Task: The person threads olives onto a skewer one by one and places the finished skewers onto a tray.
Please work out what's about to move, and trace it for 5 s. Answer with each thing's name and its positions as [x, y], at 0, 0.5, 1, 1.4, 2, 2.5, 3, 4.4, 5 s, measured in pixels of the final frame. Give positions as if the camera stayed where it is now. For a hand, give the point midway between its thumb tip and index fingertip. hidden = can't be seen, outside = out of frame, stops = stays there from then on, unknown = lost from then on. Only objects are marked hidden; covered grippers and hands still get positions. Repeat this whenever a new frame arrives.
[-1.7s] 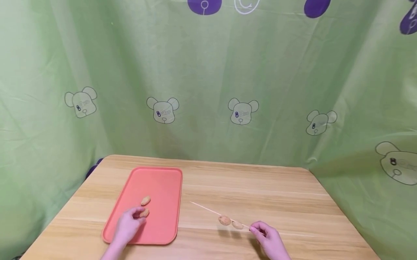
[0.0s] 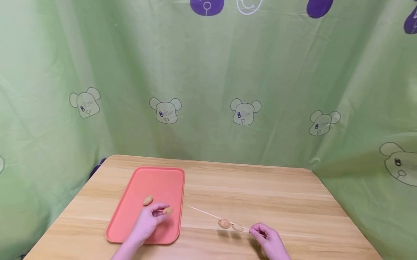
yellow-brown olive: [167, 210] [177, 212] [179, 213] [181, 214] [183, 215] [187, 218] [187, 217] [193, 220] [197, 221]
left hand: [181, 208] [190, 210] [191, 211] [192, 212] [195, 213] [198, 216] [200, 216] [204, 218] [207, 218]

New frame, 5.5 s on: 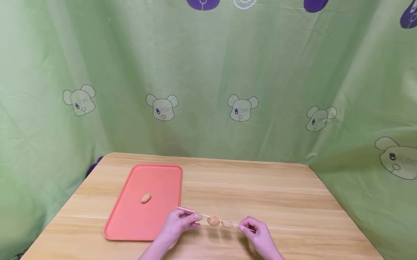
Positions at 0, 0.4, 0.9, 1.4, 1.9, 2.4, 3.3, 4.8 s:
wooden skewer with olives: [214, 219] [211, 219] [210, 220] [212, 213] [218, 212] [220, 213] [223, 215] [223, 215]
yellow-brown olive: [198, 217] [199, 219] [199, 219] [201, 212] [206, 211] [209, 211] [211, 213] [211, 214]
left hand: [209, 214] [210, 216] [210, 217] [210, 208] [188, 203] [165, 196] [158, 189] [161, 193]
right hand: [248, 225] [245, 226] [244, 226] [246, 220] [252, 220] [255, 221] [257, 222] [257, 223]

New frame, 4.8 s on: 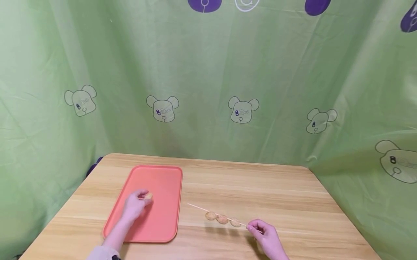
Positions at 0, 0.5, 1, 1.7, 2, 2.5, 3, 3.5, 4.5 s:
wooden skewer with olives: [223, 217] [223, 218] [222, 218] [222, 218] [222, 218] [220, 222] [218, 224] stops
yellow-brown olive: [210, 216] [210, 216] [210, 216] [210, 216] [210, 217] [207, 221] [206, 223] [207, 223] [204, 225]
yellow-brown olive: [149, 196] [154, 199] [160, 204] [168, 208] [171, 209] [175, 211] [178, 212] [178, 213] [189, 219]
left hand: [161, 195] [167, 197] [175, 202] [182, 204] [184, 206] [186, 207] [189, 207] [190, 211] [201, 218]

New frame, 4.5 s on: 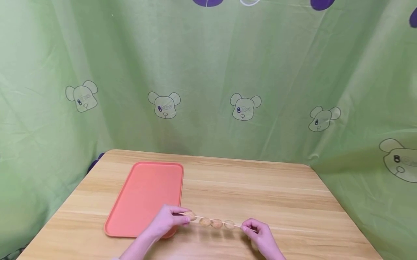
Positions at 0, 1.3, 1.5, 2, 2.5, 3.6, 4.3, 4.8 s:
wooden skewer with olives: [217, 222] [218, 222] [219, 222] [223, 206] [218, 193] [163, 194] [155, 195] [153, 198]
yellow-brown olive: [205, 222] [206, 220] [207, 222] [213, 201] [211, 186] [160, 183] [154, 184] [152, 185]
yellow-brown olive: [190, 216] [195, 216] [196, 217] [204, 194] [206, 178] [161, 177] [156, 178] [156, 179]
left hand: [202, 215] [202, 210] [198, 208] [181, 204] [149, 200] [124, 214] [126, 218] [126, 219]
right hand: [251, 226] [251, 227] [253, 228] [255, 220] [243, 214] [176, 207] [164, 208] [159, 213]

